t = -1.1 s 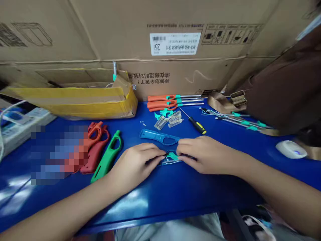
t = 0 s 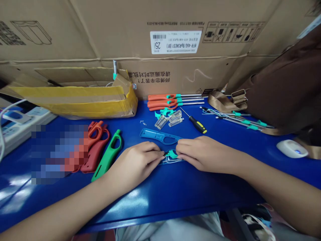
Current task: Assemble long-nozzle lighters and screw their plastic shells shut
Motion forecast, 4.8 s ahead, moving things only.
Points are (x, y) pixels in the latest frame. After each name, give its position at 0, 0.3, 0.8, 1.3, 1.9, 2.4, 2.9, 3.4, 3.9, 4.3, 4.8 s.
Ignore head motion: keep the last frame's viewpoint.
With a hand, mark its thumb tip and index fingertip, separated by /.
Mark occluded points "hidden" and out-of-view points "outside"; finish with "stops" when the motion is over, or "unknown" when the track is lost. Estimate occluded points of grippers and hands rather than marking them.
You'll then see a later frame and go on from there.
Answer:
left hand: (164, 159)/(166, 158) (162, 160)/(166, 159) (164, 161)/(168, 160) (164, 159)/(166, 160) (164, 159)/(167, 159) (168, 166)/(170, 157) (166, 164)/(170, 156) (167, 164)/(171, 156) (167, 165)/(170, 156) (165, 164)/(169, 153) (167, 165)/(171, 152)

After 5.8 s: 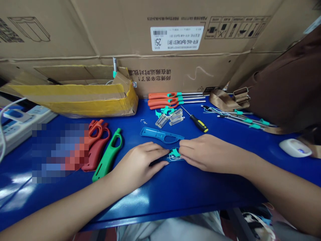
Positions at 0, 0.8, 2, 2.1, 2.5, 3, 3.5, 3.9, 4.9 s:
left hand: (168, 163)/(173, 153) (167, 163)/(171, 155) (168, 163)/(172, 151) (168, 163)/(172, 152) (168, 164)/(173, 153) (167, 164)/(172, 155) (167, 163)/(172, 153) (167, 163)/(170, 152) (170, 159)/(168, 161)
right hand: (183, 156)/(187, 158) (184, 157)/(187, 160) (181, 156)/(184, 159) (184, 155)/(185, 159) (184, 157)/(185, 160) (182, 158)/(184, 160) (184, 157)/(183, 161) (178, 160)/(182, 159) (176, 159)/(176, 157)

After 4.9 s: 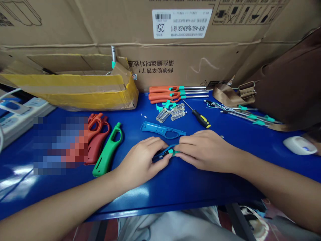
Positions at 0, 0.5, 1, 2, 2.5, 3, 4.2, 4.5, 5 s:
left hand: (171, 154)/(168, 157) (169, 153)/(170, 152) (168, 153)/(171, 150) (172, 150)/(171, 148) (168, 152)/(173, 145) (163, 147)/(169, 144) (169, 158)/(167, 149) (168, 157)/(173, 146) (168, 156)/(173, 147)
right hand: (177, 155)/(177, 152) (181, 151)/(177, 141) (180, 151)/(172, 143) (184, 148)/(183, 152) (179, 149)/(175, 138) (182, 148)/(181, 143) (186, 154)/(185, 153) (186, 155)/(182, 151) (181, 150)/(179, 147)

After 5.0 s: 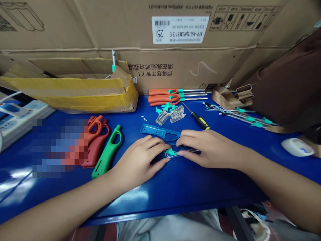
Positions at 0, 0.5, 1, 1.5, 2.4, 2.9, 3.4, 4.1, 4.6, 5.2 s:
clear plastic fuel tank: (178, 118) (178, 118) (183, 123) (171, 143) (159, 141) (158, 140) (158, 140) (158, 145) (159, 147) (158, 149)
left hand: (168, 158)/(172, 149) (167, 160)/(171, 147) (163, 158)/(169, 147) (169, 154)/(171, 136) (161, 145)/(164, 140) (162, 144)/(162, 141) (164, 144)/(168, 138) (168, 146)/(170, 146) (168, 147)/(170, 149) (168, 148)/(171, 151)
right hand: (181, 152)/(179, 150) (190, 129)/(180, 121) (189, 127)/(185, 122) (181, 143)/(176, 141) (176, 156)/(176, 154) (177, 154)/(176, 154) (178, 152)/(177, 153) (174, 148)/(176, 151) (175, 149)/(176, 152) (175, 150)/(176, 154)

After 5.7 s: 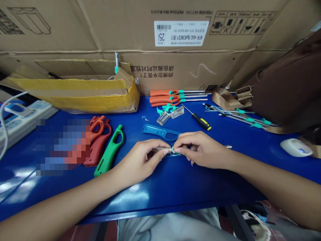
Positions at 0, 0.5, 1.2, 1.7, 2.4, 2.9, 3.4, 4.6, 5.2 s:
left hand: (169, 150)/(172, 152) (170, 149)/(173, 151) (169, 149)/(172, 151) (169, 150)/(172, 153) (168, 148)/(172, 147) (169, 150)/(173, 149) (161, 155)/(168, 152) (163, 152)/(163, 148) (161, 151)/(163, 150)
right hand: (175, 149)/(175, 155) (175, 151)/(176, 153) (178, 149)/(172, 154) (177, 150)/(173, 156) (178, 147)/(173, 149) (178, 148)/(174, 153) (181, 141)/(176, 140) (193, 149)/(194, 152) (193, 146)/(196, 153)

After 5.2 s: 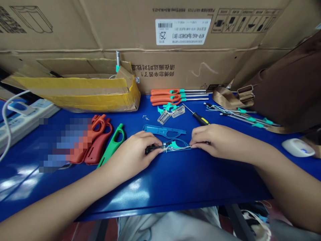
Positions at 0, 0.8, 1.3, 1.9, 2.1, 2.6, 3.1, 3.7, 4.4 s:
left hand: (162, 150)/(164, 149) (163, 149)/(165, 148) (162, 149)/(164, 149) (161, 146)/(163, 145) (162, 148)/(164, 148) (166, 148)/(168, 147) (162, 147)/(166, 143) (156, 150)/(159, 150) (164, 155)/(176, 150)
right hand: (194, 145)/(197, 152) (193, 144)/(197, 152) (189, 144)/(191, 148) (189, 144)/(191, 148) (189, 144)/(192, 148) (190, 143)/(193, 148) (188, 144)/(194, 147) (189, 142)/(197, 147) (189, 145)/(194, 148)

